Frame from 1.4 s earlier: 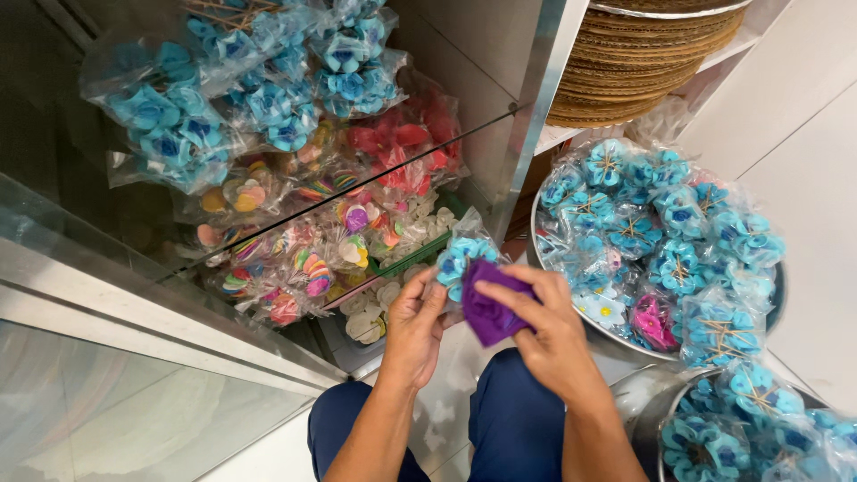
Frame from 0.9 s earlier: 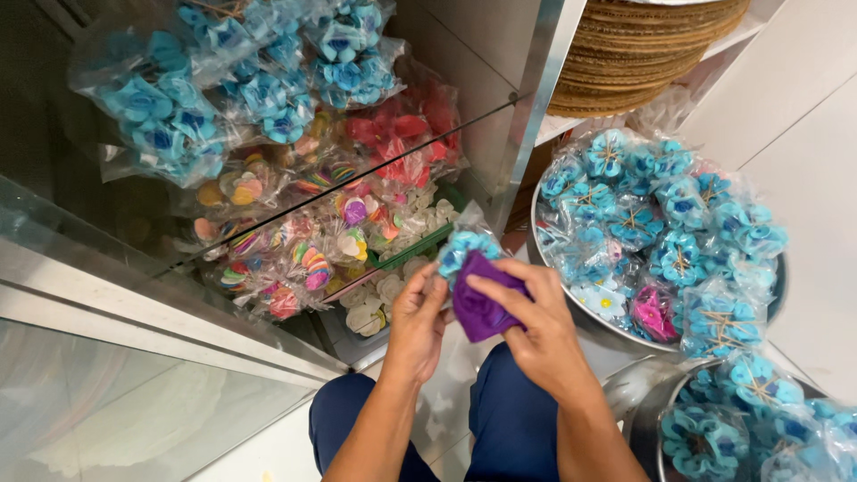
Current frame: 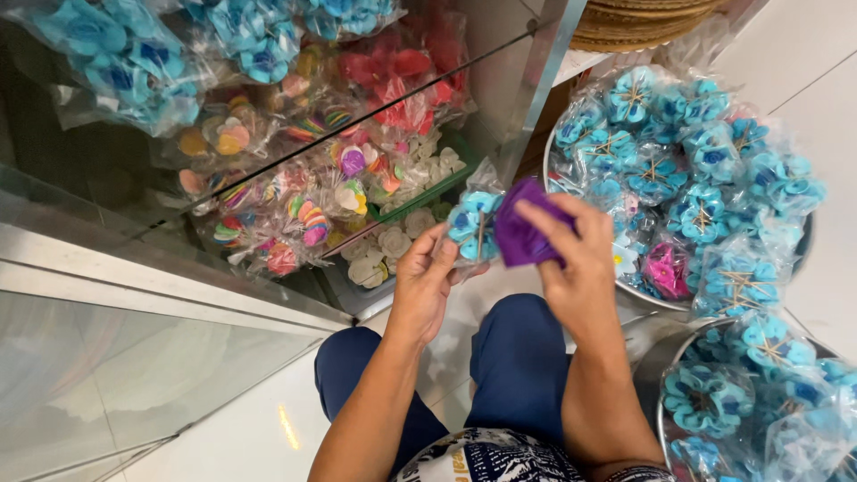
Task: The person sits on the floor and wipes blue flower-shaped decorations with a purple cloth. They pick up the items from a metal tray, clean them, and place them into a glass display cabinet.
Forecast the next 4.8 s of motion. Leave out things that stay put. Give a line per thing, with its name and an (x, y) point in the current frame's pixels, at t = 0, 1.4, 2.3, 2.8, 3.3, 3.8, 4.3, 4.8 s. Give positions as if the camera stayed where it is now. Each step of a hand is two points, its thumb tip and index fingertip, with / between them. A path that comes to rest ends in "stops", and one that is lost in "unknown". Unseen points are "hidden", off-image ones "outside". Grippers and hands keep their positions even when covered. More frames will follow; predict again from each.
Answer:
purple cloth: (530, 224) (515, 237) (544, 226) (533, 236) (517, 254) (534, 214) (573, 208) (567, 211)
bag of blue flower decorations: (475, 224) (472, 219) (492, 226) (482, 230) (482, 212) (504, 143) (483, 11) outside
left hand: (452, 239)/(459, 223) (452, 240)/(458, 223) (468, 247)/(472, 230) (460, 247)/(466, 232) (459, 231)/(463, 213) (481, 182)/(477, 145) (462, 52)/(472, 12) (446, 35)/outside
right hand: (544, 244)/(521, 209) (535, 255)/(505, 219) (550, 246)/(540, 208) (550, 259)/(524, 218) (534, 274)/(505, 238) (520, 221)/(533, 173) (559, 219)/(586, 168) (552, 208)/(585, 164)

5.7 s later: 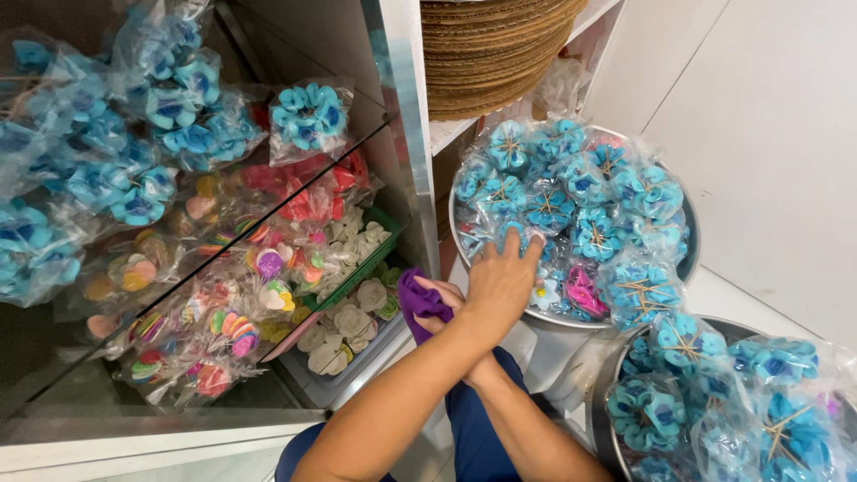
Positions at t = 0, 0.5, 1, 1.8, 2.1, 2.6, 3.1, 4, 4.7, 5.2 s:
purple cloth: (420, 303) (425, 302) (445, 320) (393, 289) (423, 257) (441, 266) (410, 301) (411, 258) (395, 278) (408, 266)
bag of blue flower decorations: (509, 241) (503, 237) (475, 210) (377, 240) (391, 263) (394, 267) (381, 254) (383, 273) (374, 253) (372, 261)
left hand: (536, 281)/(535, 240) (518, 264)/(524, 248) (479, 241)/(460, 184) (394, 281)/(350, 232) (405, 302)/(370, 253) (407, 306)/(373, 256) (386, 296)/(353, 249) (398, 308)/(369, 261) (385, 301)/(363, 257) (387, 299)/(353, 250)
right hand: (410, 320)/(418, 279) (425, 316)/(429, 288) (432, 323)/(427, 284) (414, 310)/(377, 275) (432, 275)/(412, 236) (455, 282)/(431, 248) (432, 314)/(392, 287) (431, 275)/(393, 240) (419, 292)/(374, 267) (414, 281)/(397, 243)

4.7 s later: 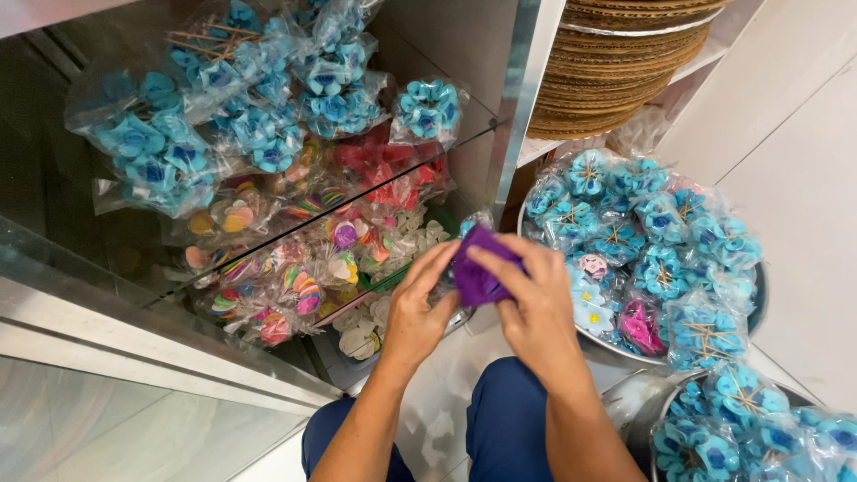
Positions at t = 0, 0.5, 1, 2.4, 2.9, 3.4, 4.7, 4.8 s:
purple cloth: (483, 266) (498, 258) (507, 258) (515, 284) (485, 287) (506, 261) (499, 280) (515, 263)
bag of blue flower decorations: (466, 241) (459, 249) (458, 252) (476, 265) (464, 251) (465, 268) (448, 253) (458, 261)
left hand: (465, 287)/(458, 241) (467, 286)/(444, 235) (463, 283)/(435, 235) (452, 276)/(455, 252) (457, 282)/(433, 236) (467, 292)/(446, 244) (430, 277)/(411, 240) (442, 282)/(424, 240)
right hand: (499, 286)/(469, 251) (498, 274)/(496, 234) (514, 281)/(501, 240) (507, 281)/(528, 241) (481, 302)/(477, 264) (507, 280)/(504, 240) (509, 302)/(490, 263) (520, 280)/(510, 241)

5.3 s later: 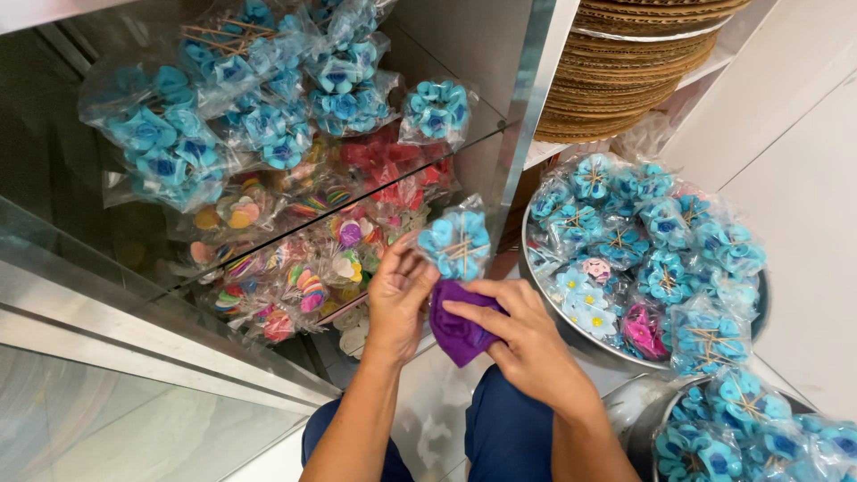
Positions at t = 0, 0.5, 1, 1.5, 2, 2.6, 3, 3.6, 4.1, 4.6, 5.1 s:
purple cloth: (463, 321) (501, 282) (521, 235) (499, 184) (505, 167) (501, 193) (521, 258) (616, 313) (623, 312) (622, 308) (582, 281)
bag of blue flower decorations: (455, 245) (477, 250) (475, 202) (461, 85) (438, 84) (444, 99) (439, 105) stops
bag of blue flower decorations: (574, 224) (574, 224) (574, 224) (574, 224) (574, 224) (574, 224) (574, 224) (574, 224) (583, 225) (583, 224) (536, 245)
left hand: (438, 269)/(420, 235) (467, 281)/(455, 240) (464, 241)/(443, 190) (441, 119)/(466, 89) (425, 117)/(453, 75) (444, 114)/(460, 78) (504, 174)/(527, 150) (579, 241)/(598, 221) (573, 242)/(585, 220) (578, 239)/(579, 224) (519, 257)/(508, 239)
right hand: (497, 336)/(446, 306) (509, 296)/(497, 261) (513, 240)/(524, 189) (490, 169)/(504, 124) (498, 161)/(513, 118) (491, 188)/(509, 144) (514, 257)/(539, 220) (630, 312)/(666, 301) (642, 309)/(670, 297) (640, 306)/(668, 293) (573, 284)/(606, 252)

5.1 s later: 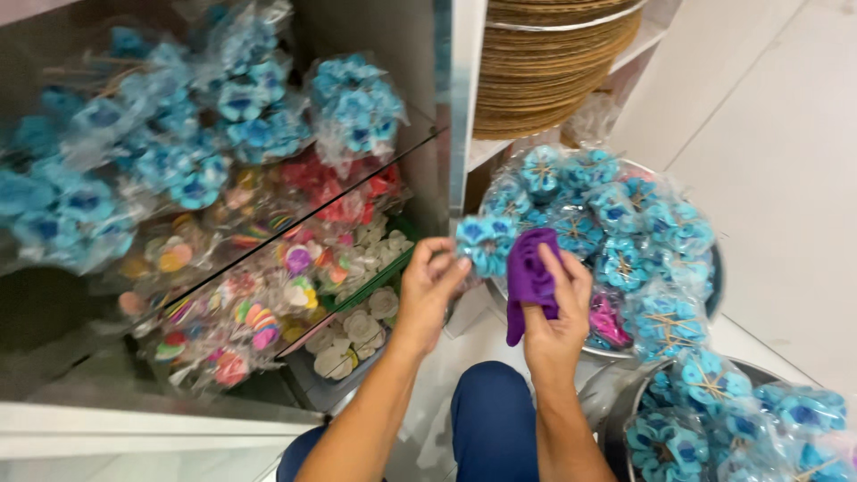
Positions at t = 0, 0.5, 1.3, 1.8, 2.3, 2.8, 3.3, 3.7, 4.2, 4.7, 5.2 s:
purple cloth: (530, 278) (445, 320) (438, 314) (429, 325) (448, 302) (428, 316) (410, 332) (428, 313) (441, 312) (443, 319) (464, 328)
bag of blue flower decorations: (485, 244) (428, 266) (409, 279) (405, 278) (421, 285) (422, 283) (416, 276) (408, 276) (405, 278) (391, 273) (426, 279)
left hand: (467, 260)/(456, 241) (415, 302)/(402, 279) (396, 319)/(384, 296) (388, 318)/(375, 296) (399, 323)/(393, 303) (396, 324)/(396, 306) (391, 318)/(384, 299) (393, 317)/(379, 297) (381, 319)/(367, 301) (366, 316)/(343, 299) (396, 316)/(369, 271)
right hand: (523, 282)/(549, 246) (457, 333)/(433, 301) (466, 329)/(429, 299) (454, 336)/(419, 308) (461, 319)/(438, 287) (457, 327)/(409, 304) (431, 339)/(389, 318) (451, 325)/(413, 298) (462, 326)/(428, 297) (462, 333)/(429, 305) (463, 316)/(468, 276)

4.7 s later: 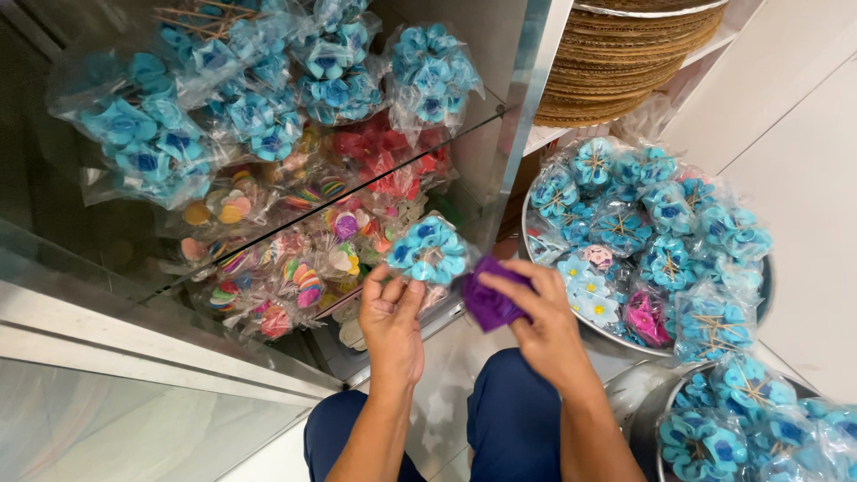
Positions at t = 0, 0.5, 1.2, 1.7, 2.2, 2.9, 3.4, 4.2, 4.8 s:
purple cloth: (494, 293) (513, 305) (510, 286) (548, 288) (615, 285) (627, 281) (580, 264) (538, 268) (513, 284)
bag of blue flower decorations: (428, 250) (465, 259) (446, 393) stops
bag of blue flower decorations: (668, 209) (668, 209) (668, 209) (668, 209) (668, 209) (622, 208) (537, 232) (483, 259) (471, 258)
left hand: (414, 284)/(392, 265) (452, 284)/(429, 238) (461, 321)/(470, 299) (573, 246)/(584, 227) (644, 206)/(701, 190) (614, 220)/(606, 191) (529, 256)/(514, 214) (482, 294)/(467, 255) (471, 302)/(446, 254)
right hand: (510, 309)/(484, 277) (514, 292)/(521, 254) (503, 284)/(511, 253) (538, 292)/(553, 258) (610, 289)/(640, 265) (635, 281)/(672, 260) (573, 267)/(603, 237) (543, 290)/(542, 245) (529, 311)/(511, 269)

